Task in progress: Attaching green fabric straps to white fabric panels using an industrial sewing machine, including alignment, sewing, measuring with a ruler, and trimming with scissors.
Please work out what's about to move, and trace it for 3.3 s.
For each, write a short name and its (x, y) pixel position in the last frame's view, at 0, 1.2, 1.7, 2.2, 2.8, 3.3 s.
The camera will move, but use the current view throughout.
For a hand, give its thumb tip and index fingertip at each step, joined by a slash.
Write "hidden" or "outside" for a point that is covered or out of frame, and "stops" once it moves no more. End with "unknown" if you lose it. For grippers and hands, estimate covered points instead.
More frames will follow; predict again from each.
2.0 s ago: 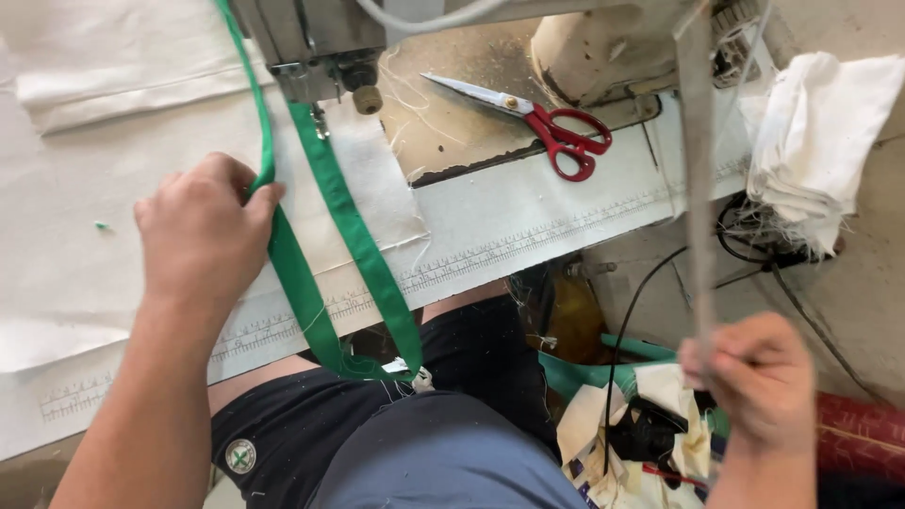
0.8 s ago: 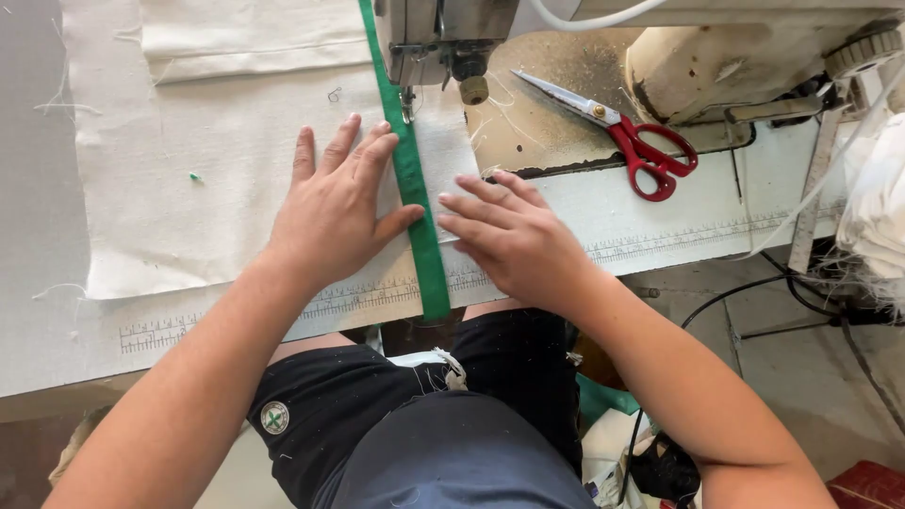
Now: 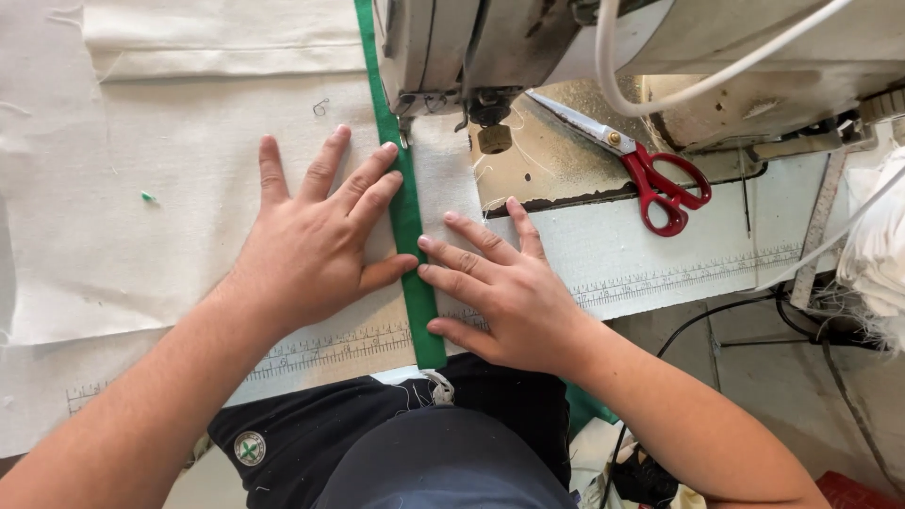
white fabric panel with pocket: (226, 120) (216, 32) (216, 22) (254, 147) (291, 269) (270, 254)
green fabric strap: (406, 212) (401, 206) (401, 203) (409, 181) (421, 151) (440, 148)
left hand: (416, 262)/(397, 172) (407, 184)/(385, 96) (405, 183)/(383, 101) unknown
right hand: (428, 326)/(416, 271) (832, 333)/(754, 250) unknown

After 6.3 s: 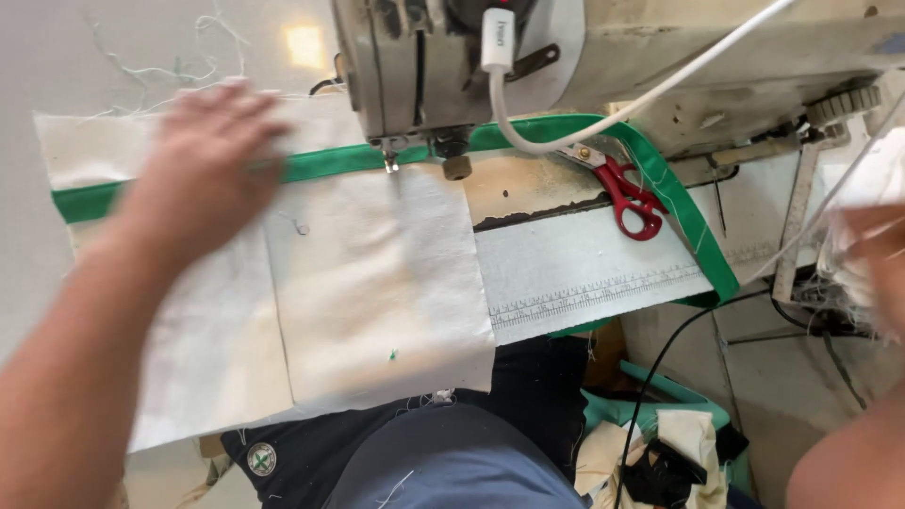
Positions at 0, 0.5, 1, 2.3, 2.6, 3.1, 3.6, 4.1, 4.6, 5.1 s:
white fabric panel with pocket: (276, 262) (294, 282) (447, 285) (476, 275) (476, 275) (486, 266) (485, 234) (479, 202) (479, 187) (482, 149)
green fabric strap: (417, 150) (495, 125) (360, 266) (391, 284) (394, 270) (400, 263) (400, 249) (390, 207) (387, 193) (389, 211)
left hand: (286, 164)/(293, 132) (221, 205)/(243, 160) (360, 305)/(359, 232) (368, 306)/(387, 319) (400, 315)/(395, 294) (424, 355)/(404, 270) (425, 331)/(406, 236) (436, 330)/(399, 235) (425, 325)/(398, 219) (415, 276)/(388, 178)

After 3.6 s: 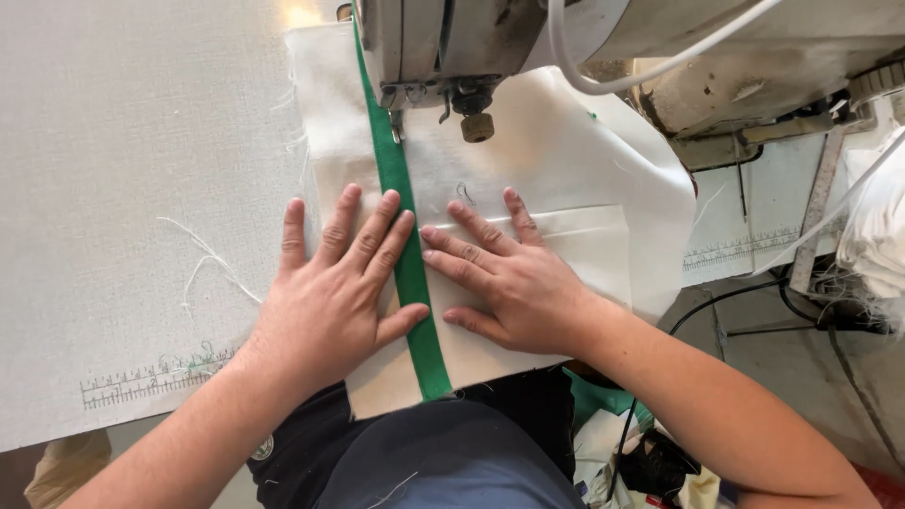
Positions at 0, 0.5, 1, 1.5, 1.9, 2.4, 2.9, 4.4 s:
white fabric panel with pocket: (495, 212) (491, 176) (493, 162) (497, 121) (507, 125) (527, 123) (524, 117) outside
green fabric strap: (403, 226) (394, 180) (390, 164) (392, 184) (395, 188) (385, 148) (375, 117) (113, 51)
left hand: (428, 314)/(410, 212) (440, 314)/(403, 210) (429, 308)/(402, 193) (418, 256)/(392, 148) (416, 255)/(389, 158) (405, 186)/(381, 97) (399, 158)/(376, 70) (162, 30)/(62, 33)
right hand: (445, 315)/(422, 251) (443, 303)/(435, 239) (436, 309)/(420, 227) (429, 261)/(421, 209) (447, 291)/(424, 254) (435, 233)/(410, 192) (695, 142)/(712, 125) unknown

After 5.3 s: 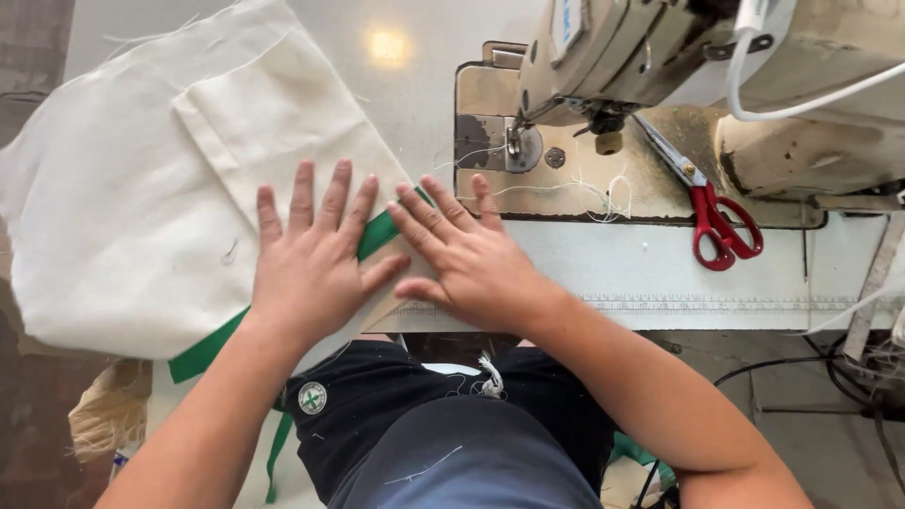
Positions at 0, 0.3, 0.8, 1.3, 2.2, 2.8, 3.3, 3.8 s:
white fabric panel with pocket: (212, 198) (222, 201) (239, 217) (246, 217) (220, 119) (241, 81) stops
green fabric strap: (371, 238) (405, 224) (416, 255) (421, 257) (349, 40) (312, 177) (350, 212) (493, 260)
red-handled scissors: (699, 187) (699, 187) (696, 198) (534, 347) (700, 156) (695, 146) stops
left hand: (406, 262)/(373, 178) (425, 257)/(391, 178) (441, 295)/(403, 206) (450, 305)/(407, 209) (387, 58)/(321, 16) (300, 370)/(304, 350) (389, 472)/(364, 478) outside
right hand: (404, 287)/(403, 198) (654, 199)/(665, 167) (713, 263)/(716, 252) (550, 415)/(579, 413) (674, 197)/(704, 212) (678, 150)/(672, 168) (405, 393)/(371, 391) outside/(361, 479)

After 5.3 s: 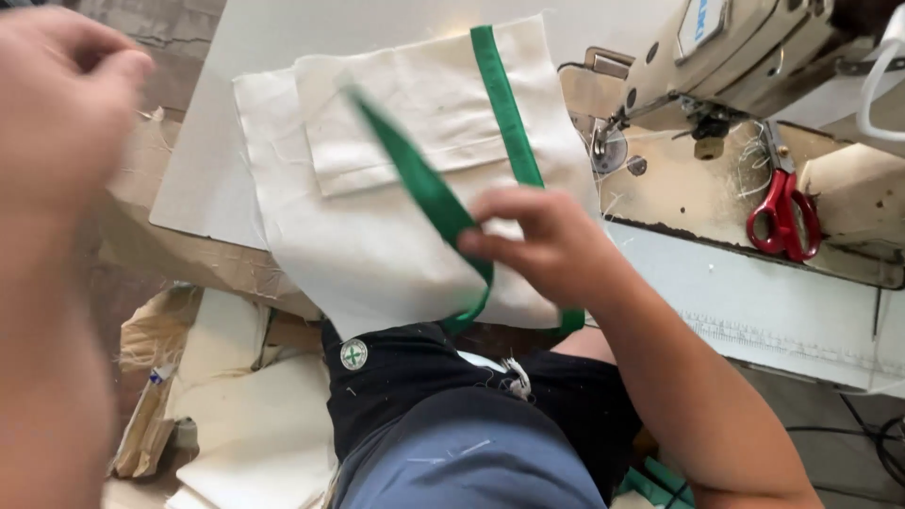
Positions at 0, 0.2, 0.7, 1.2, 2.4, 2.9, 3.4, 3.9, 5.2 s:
white fabric panel with pocket: (410, 177) (404, 180) (402, 186) (407, 182) (628, 270) (643, 263) (643, 263) (643, 263) (631, 271)
green fabric strap: (445, 212) (452, 243) (455, 250) (451, 254) (650, 268) (627, 270) (592, 242) stops
left hand: (185, 87)/(193, 92) (370, 233)/(355, 175) (300, 185)/(299, 172) (263, 198)/(282, 175) (580, 273)/(586, 205) (630, 223)/(616, 198) (603, 205)/(603, 142) (600, 219)/(611, 172) (578, 230)/(573, 202)
right hand: (456, 244)/(450, 239) (418, 145)/(427, 142) (418, 157)/(430, 155) (417, 158)/(426, 150) (647, 290)/(652, 293) (616, 329)/(612, 326) (606, 280)/(608, 248) (652, 316)/(645, 296) (596, 224)/(591, 222)

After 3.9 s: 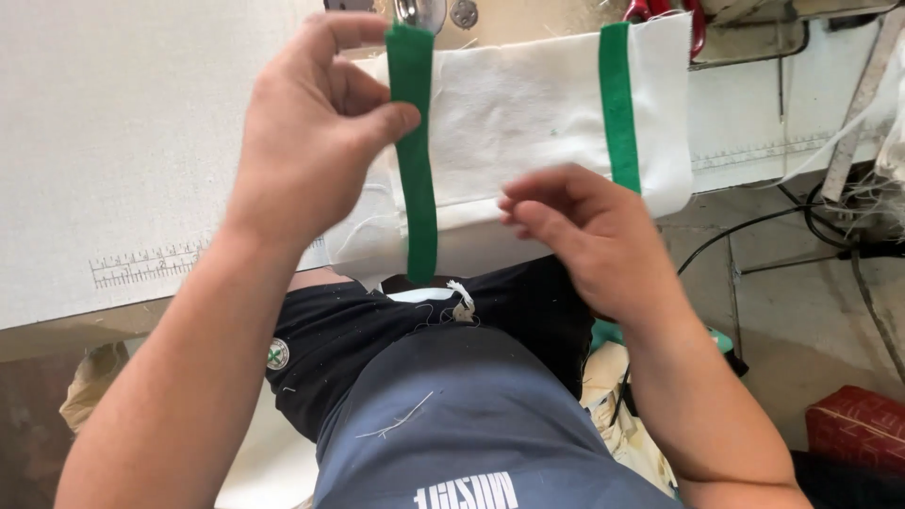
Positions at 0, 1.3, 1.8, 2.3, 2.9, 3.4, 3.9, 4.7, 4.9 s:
white fabric panel with pocket: (509, 148) (501, 154) (507, 146) (509, 147) (516, 129) (523, 135) (526, 131) (517, 128) (518, 120)
green fabric strap: (414, 163) (425, 154) (417, 153) (415, 162) (431, 140) (438, 152) (438, 155) (425, 108) (417, 115)
left hand: (410, 117)/(396, 44) (406, 137)/(385, 102) (390, 130)/(373, 105) (405, 137)/(382, 104) (417, 93)/(402, 27) (422, 102)/(405, 30) (425, 117)/(405, 49) (465, 238)/(490, 212) (459, 247)/(470, 226)
right hand: (515, 213)/(505, 189) (424, 120)/(418, 119) (419, 128)/(407, 127) (429, 165)/(411, 118) (445, 118)/(420, 58) (449, 119)/(426, 64) (778, 31)/outside (506, 136)/(502, 78) (497, 135)/(497, 77)

